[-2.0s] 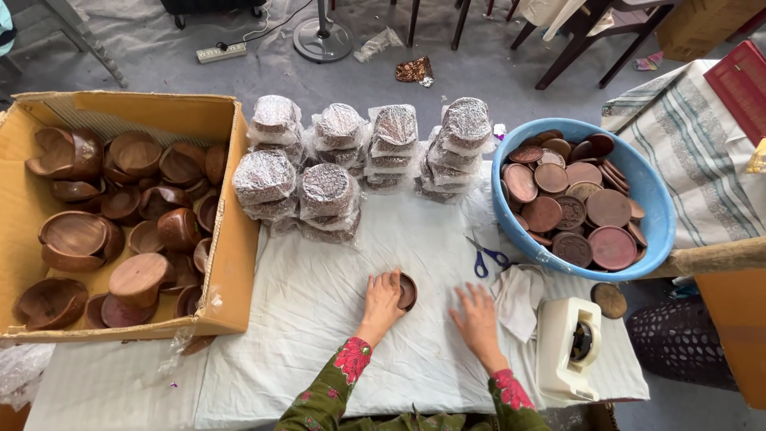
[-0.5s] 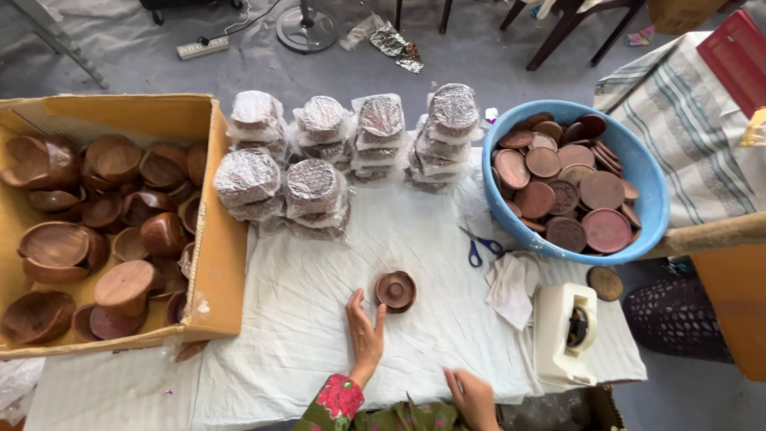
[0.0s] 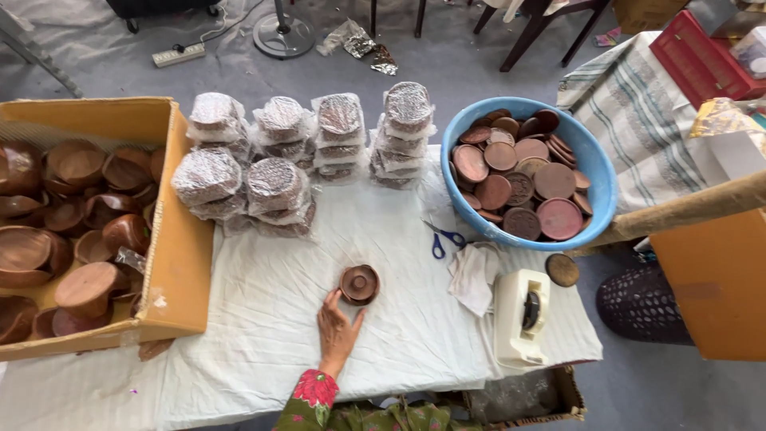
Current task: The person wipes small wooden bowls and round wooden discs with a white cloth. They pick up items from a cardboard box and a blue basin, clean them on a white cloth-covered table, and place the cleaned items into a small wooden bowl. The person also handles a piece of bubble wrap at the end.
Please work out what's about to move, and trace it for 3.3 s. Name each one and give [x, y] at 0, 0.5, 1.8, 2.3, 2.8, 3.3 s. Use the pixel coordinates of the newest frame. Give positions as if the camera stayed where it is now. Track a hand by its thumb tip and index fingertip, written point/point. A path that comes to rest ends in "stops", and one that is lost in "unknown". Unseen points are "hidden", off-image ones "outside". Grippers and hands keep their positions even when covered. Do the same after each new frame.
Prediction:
crumpled bubble wrap: hidden hidden hidden [555, 397] [508, 368] [444, 329]
left hand: [364, 310]/[337, 290] [364, 308]/[341, 293] [360, 309]/[343, 300] [362, 310]/[343, 299] [361, 309]/[342, 299] [377, 337]/[385, 323]

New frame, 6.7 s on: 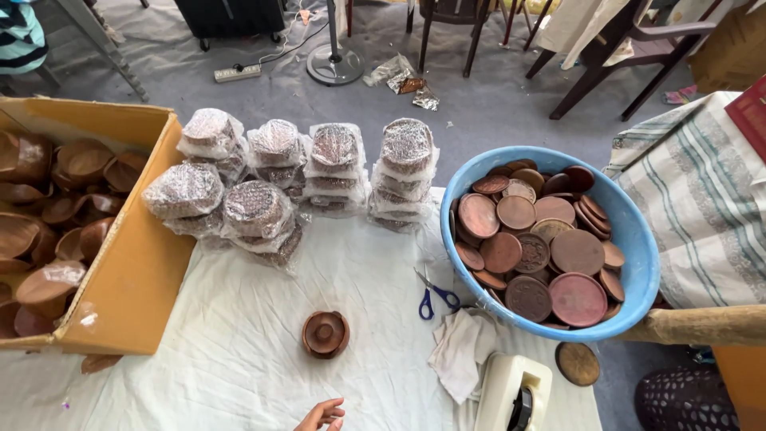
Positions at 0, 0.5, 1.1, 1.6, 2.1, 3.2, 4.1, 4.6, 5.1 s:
clear bubble wrap sheet: hidden hidden hidden hidden outside outside outside outside [310, 419]
left hand: [340, 413]/[339, 399] [339, 424]/[341, 412] outside/[367, 418] outside outside outside outside outside [306, 389]/[323, 379]

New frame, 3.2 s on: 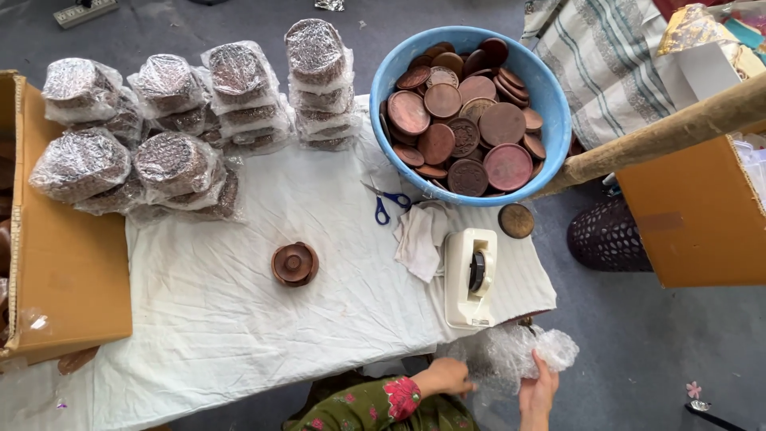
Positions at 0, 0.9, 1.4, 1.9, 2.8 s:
crumpled bubble wrap: [539, 351] [515, 340] hidden hidden hidden
clear bubble wrap sheet: [479, 363] [454, 355] [422, 379] [291, 344] [333, 288]
left hand: [479, 394]/[464, 389] [440, 334]/[449, 330] [392, 356]/[402, 362] [279, 321]/[293, 307] [337, 370]/[268, 349]
right hand: [536, 353]/[544, 342] [508, 340]/[538, 345] [463, 351]/[476, 330] [455, 383]/[455, 385] [345, 260]/[342, 244]

